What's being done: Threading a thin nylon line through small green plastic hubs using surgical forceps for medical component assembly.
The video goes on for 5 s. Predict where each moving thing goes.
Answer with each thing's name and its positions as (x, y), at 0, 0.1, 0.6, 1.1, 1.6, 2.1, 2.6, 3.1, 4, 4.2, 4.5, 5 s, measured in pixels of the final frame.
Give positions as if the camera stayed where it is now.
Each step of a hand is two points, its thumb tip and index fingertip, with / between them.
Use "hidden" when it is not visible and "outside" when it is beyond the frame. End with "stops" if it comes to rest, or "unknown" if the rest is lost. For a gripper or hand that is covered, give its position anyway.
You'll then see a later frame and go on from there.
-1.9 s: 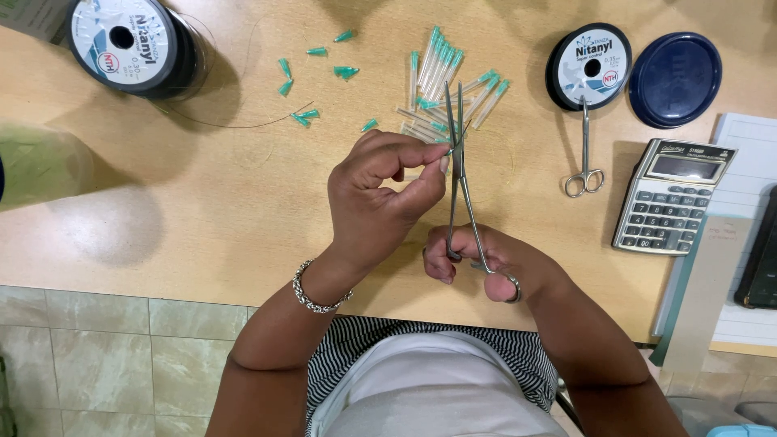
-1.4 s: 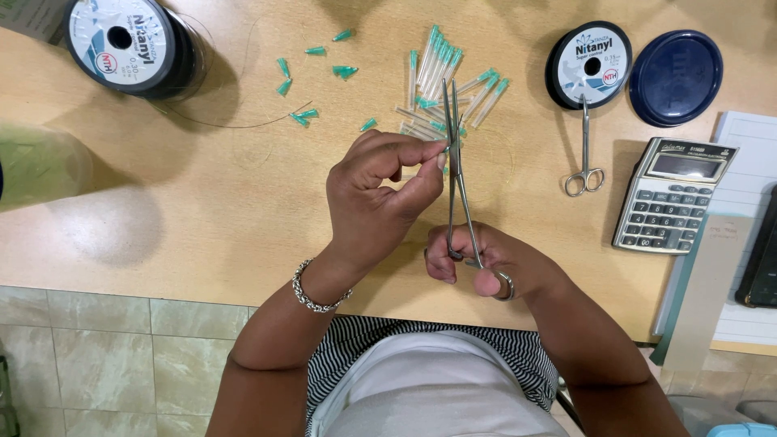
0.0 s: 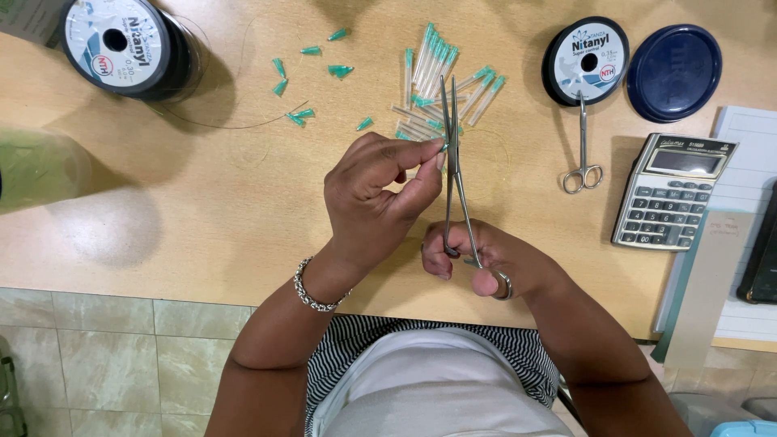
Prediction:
right hand: (489, 295)/(439, 275) (487, 295)/(442, 274) (476, 291)/(448, 276) (488, 296)/(443, 273) (480, 294)/(450, 275) (489, 300)/(445, 272) (481, 294)/(451, 273) (488, 296)/(450, 276) (491, 298)/(459, 276) (494, 299)/(453, 278) (498, 306)/(445, 276) (493, 305)/(443, 278)

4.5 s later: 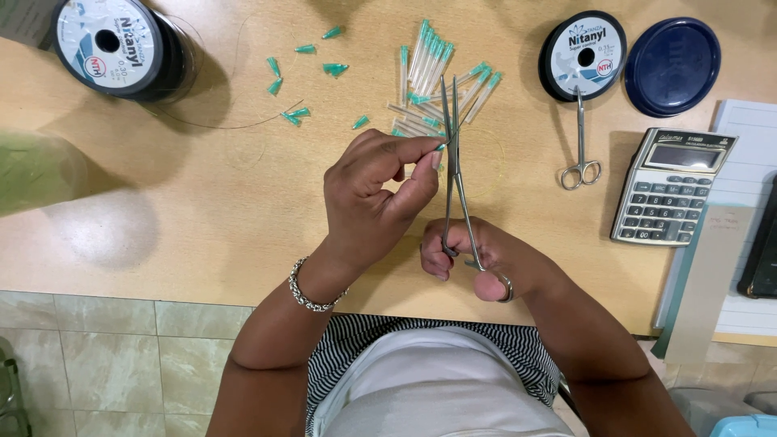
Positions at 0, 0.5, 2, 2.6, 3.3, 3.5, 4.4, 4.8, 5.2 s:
long steel surgical forceps: (455, 172) (451, 173) (454, 174) (661, 138) (605, 113) (477, 162) (464, 171) stops
green plastic needle hub: (441, 147) (440, 147) (439, 149) (474, 180) (458, 157) (439, 133) (453, 146) stops
thin nylon line with metal needle: hidden hidden hidden (492, 188) (471, 142) (452, 97) (503, 183) stops
left hand: (436, 155)/(437, 142) (435, 155)/(436, 144) (436, 155)/(438, 144) (468, 189)/(469, 185) (456, 167)/(451, 150) (438, 145)/(430, 123) (449, 157)/(445, 136) stops
right hand: (495, 303)/(443, 274) (490, 302)/(441, 276) (494, 301)/(435, 270) (487, 174)/(534, 172) (524, 195)/(508, 185) (504, 304)/(443, 261) (520, 299)/(446, 270) (517, 298)/(458, 275) (510, 295)/(465, 274)

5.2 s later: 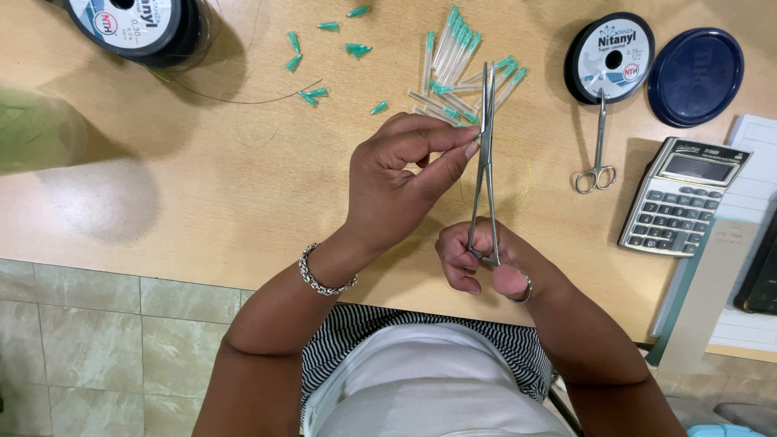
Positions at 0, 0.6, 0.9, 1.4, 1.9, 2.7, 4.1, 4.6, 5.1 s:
left hand: (474, 148)/(473, 127) (471, 148)/(474, 130) (473, 154)/(474, 132) (474, 160)/(473, 137) (476, 160)/(473, 140) (475, 159)/(473, 139) (481, 160)/(473, 143) stops
right hand: (525, 293)/(475, 270) (528, 299)/(469, 268) (535, 302)/(467, 272) (539, 307)/(468, 273) (534, 306)/(467, 275) (522, 302)/(474, 277) (536, 311)/(458, 272) (529, 302)/(470, 271) (538, 305)/(464, 273)

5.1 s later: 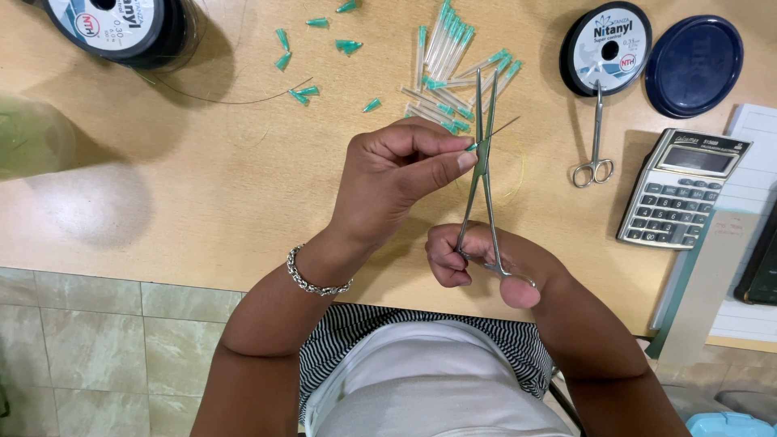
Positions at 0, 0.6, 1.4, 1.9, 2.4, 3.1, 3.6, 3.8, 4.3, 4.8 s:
long steel surgical forceps: (482, 169) (477, 167) (512, 135) (467, 157) stops
green plastic needle hub: (471, 147) (468, 144) (440, 106) (456, 125) (461, 130) (462, 130) (463, 132) (458, 130) (461, 124) (464, 132)
thin nylon line with metal needle: (522, 182) (521, 182) (528, 164) (519, 165) (518, 171) (517, 169) (519, 171) (519, 170) (520, 168) (518, 175)
left hand: (473, 162)/(466, 141) (470, 158)/(463, 138) (439, 116)/(442, 94) (457, 133)/(452, 115) (458, 145)/(455, 126) (459, 143)/(458, 124) (464, 141)/(460, 125) (464, 138)/(460, 121) (455, 131)/(462, 124) (456, 141)/(461, 130)
right hand: (534, 303)/(460, 271) (522, 294)/(465, 268) (545, 265)/(452, 225) (547, 289)/(430, 264) (550, 285)/(426, 260) (493, 275)/(424, 271) (526, 291)/(424, 265) (523, 289)/(433, 268) (538, 287)/(435, 265) (542, 291)/(431, 267)

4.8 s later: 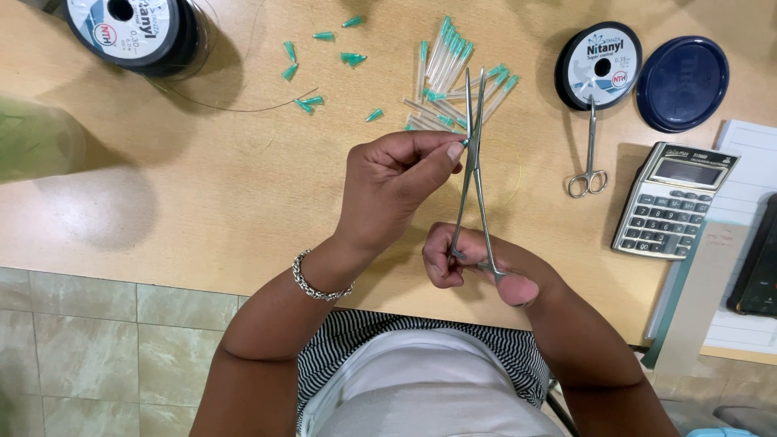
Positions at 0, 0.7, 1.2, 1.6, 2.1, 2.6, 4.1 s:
right hand: (540, 296)/(431, 273) (525, 293)/(446, 278) (539, 291)/(442, 282) (510, 293)/(437, 280) (528, 303)/(445, 282) (544, 305)/(444, 281) (531, 287)/(450, 279)

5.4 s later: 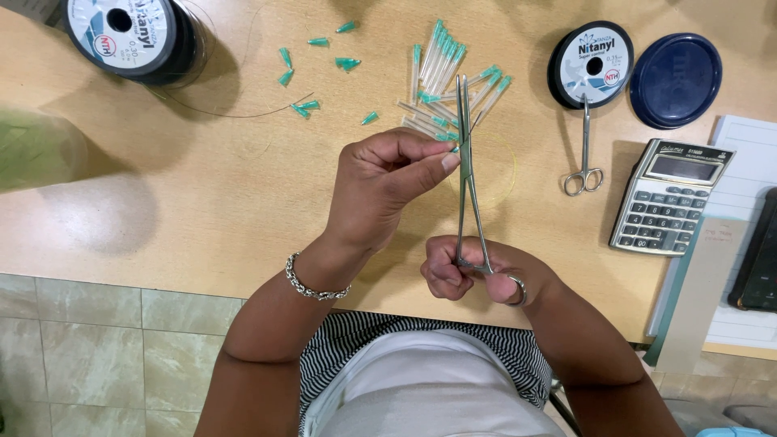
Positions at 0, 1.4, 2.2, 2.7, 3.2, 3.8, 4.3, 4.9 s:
long steel surgical forceps: (466, 174) outside outside (502, 136) (457, 148) (699, 154) (670, 120) (662, 116)
green plastic needle hub: (455, 149) (415, 144) hidden hidden hidden hidden hidden hidden
thin nylon line with metal needle: (512, 176) (733, 134) (670, 113) (665, 111) (659, 109) (501, 161) (505, 165) (505, 177)
left hand: (457, 162)/(447, 147) (416, 150)/(417, 139) (107, 211)/(92, 197) (414, 141)/(409, 126) (474, 220)/(474, 215) (492, 132)/(472, 95) (497, 178)/(488, 148) (502, 182)/(495, 179)
right hand: (516, 293)/(450, 283) (685, 129)/(681, 155) (714, 103)/(725, 121) (478, 177)/(491, 179) (473, 218)/(492, 210) (531, 153)/(564, 160) (507, 161)/(551, 158) (513, 162)/(549, 155)

